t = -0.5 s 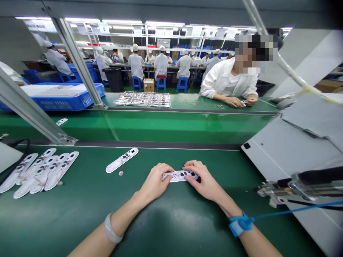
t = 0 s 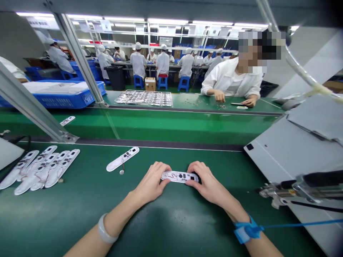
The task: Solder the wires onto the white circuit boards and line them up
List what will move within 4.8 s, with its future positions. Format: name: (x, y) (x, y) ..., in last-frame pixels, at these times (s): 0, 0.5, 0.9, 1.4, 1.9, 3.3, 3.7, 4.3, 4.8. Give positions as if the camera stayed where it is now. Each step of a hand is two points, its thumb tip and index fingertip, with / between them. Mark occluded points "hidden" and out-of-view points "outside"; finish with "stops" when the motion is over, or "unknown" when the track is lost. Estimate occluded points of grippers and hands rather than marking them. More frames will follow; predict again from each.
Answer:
white oblong circuit board: (180, 177) (175, 157) (224, 118) stops
white oblong circuit board: (123, 158) (123, 158) (123, 158) (111, 161) (73, 165) stops
white oblong circuit board: (67, 121) (67, 121) (67, 121) (67, 121) (67, 121) (169, 170) (172, 172) (183, 178) (181, 179)
black electric screwdriver with feed tube: (316, 183) (316, 183) (316, 183) (316, 183) (316, 183) (316, 183) (330, 165) outside (297, 135)
left hand: (168, 178)/(172, 174) (158, 163)/(157, 152) (159, 167)/(164, 164) (137, 158)/(137, 152) (105, 152)/(109, 149) (155, 171)/(162, 162) (173, 171)/(180, 170) (187, 183)/(193, 185) (190, 185)/(194, 186)
right hand: (188, 178)/(189, 176) (185, 157)/(185, 159) (176, 156)/(175, 149) (177, 158)/(173, 155) (176, 158)/(174, 154) (217, 201)/(211, 188) unknown

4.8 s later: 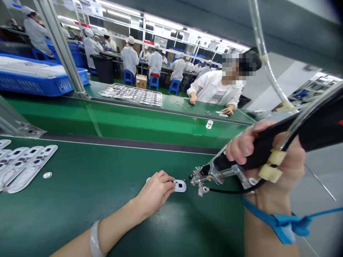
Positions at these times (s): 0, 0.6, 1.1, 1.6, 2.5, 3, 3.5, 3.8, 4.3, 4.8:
white oblong circuit board: (167, 185) (166, 185) (165, 184) (162, 178) (164, 179) (167, 181) (171, 185) (169, 186) (170, 187) (166, 182)
black electric screwdriver with feed tube: (271, 144) (265, 144) (263, 142) (284, 156) (265, 150) (267, 151) (270, 152) (264, 148) (259, 148) (287, 162)
left hand: (174, 189)/(178, 189) (175, 189)/(177, 190) (173, 188)/(176, 190) (170, 184)/(171, 184) (171, 185)/(173, 185) (171, 187)/(176, 190) (175, 191)/(178, 194) (176, 192)/(177, 195) (175, 191)/(177, 195) (173, 188)/(176, 186)
right hand: (287, 127)/(260, 131) (274, 128)/(253, 132) (283, 130)/(253, 133) (311, 134)/(275, 132) (277, 135)/(251, 139) unknown

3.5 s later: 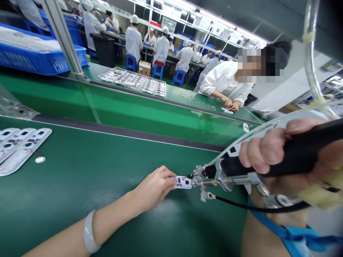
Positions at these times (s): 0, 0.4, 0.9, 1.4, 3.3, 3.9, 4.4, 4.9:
white oblong circuit board: (175, 182) (174, 183) (174, 182) (172, 177) (172, 176) (160, 174) stops
black electric screwdriver with feed tube: (287, 153) (279, 149) (275, 149) (305, 167) (286, 201) stops
left hand: (175, 185)/(178, 188) (175, 186)/(176, 189) (175, 185)/(176, 189) (172, 181)/(176, 180) (167, 175)/(168, 179) (158, 166)/(159, 172) (156, 168)/(157, 174) (156, 170)/(156, 175)
right hand: outside/(299, 129) (330, 142)/(284, 130) (340, 146)/(282, 135) unknown

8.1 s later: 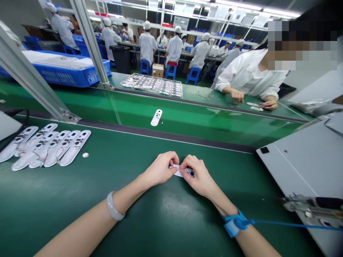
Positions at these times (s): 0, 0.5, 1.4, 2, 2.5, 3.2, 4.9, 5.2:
white oblong circuit board: (179, 171) (179, 171) (194, 180) (196, 188) (188, 108) stops
white oblong circuit board: (156, 118) (156, 118) (156, 118) (156, 118) (156, 118) (207, 123) (188, 180) (191, 182)
black electric screwdriver with feed tube: (324, 206) (324, 206) (324, 206) (324, 206) (324, 206) (324, 206) outside hidden
left hand: (175, 168)/(178, 166) (174, 169)/(180, 165) (177, 169)/(179, 163) (170, 147)/(169, 146) (159, 138)/(157, 138) (164, 142)/(164, 143) (189, 180)/(197, 183) (191, 184)/(200, 184)
right hand: (182, 169)/(182, 172) (183, 170)/(184, 172) (190, 172)/(189, 171) (192, 189)/(196, 184) (184, 128)/(185, 128) (204, 129)/(208, 129) unknown

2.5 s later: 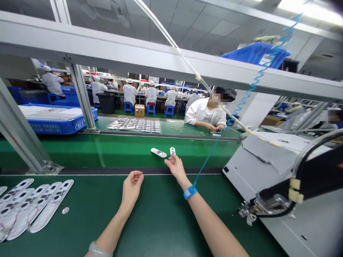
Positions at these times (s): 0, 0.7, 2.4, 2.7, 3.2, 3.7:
white oblong circuit board: (173, 153) (181, 154) (171, 212) (174, 213) (176, 213) (178, 214)
black electric screwdriver with feed tube: (303, 187) (303, 187) (298, 182) (278, 168) (254, 165) (251, 165)
left hand: (144, 175)/(142, 175) (148, 178)/(149, 179) (175, 214)/(182, 214) (177, 217)/(185, 215) (180, 218)/(186, 216) (181, 218)/(186, 216)
right hand: (165, 161)/(166, 160) (182, 159)/(185, 158) (291, 169)/(282, 165) (286, 164)/(261, 156) (245, 157)/(232, 158) (242, 157)/(230, 159)

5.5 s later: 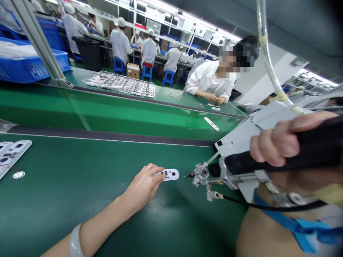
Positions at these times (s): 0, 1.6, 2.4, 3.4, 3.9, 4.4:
white oblong circuit board: (160, 175) (168, 180) (174, 183) (174, 183) (165, 177) (168, 179)
black electric screwdriver with feed tube: hidden (290, 149) (285, 147) (282, 145) (273, 146) (265, 147)
left hand: (162, 178)/(167, 179) (168, 184)/(174, 185) (173, 187)/(179, 189) (174, 187)/(180, 190) (162, 181)/(169, 177) (164, 183)/(171, 173)

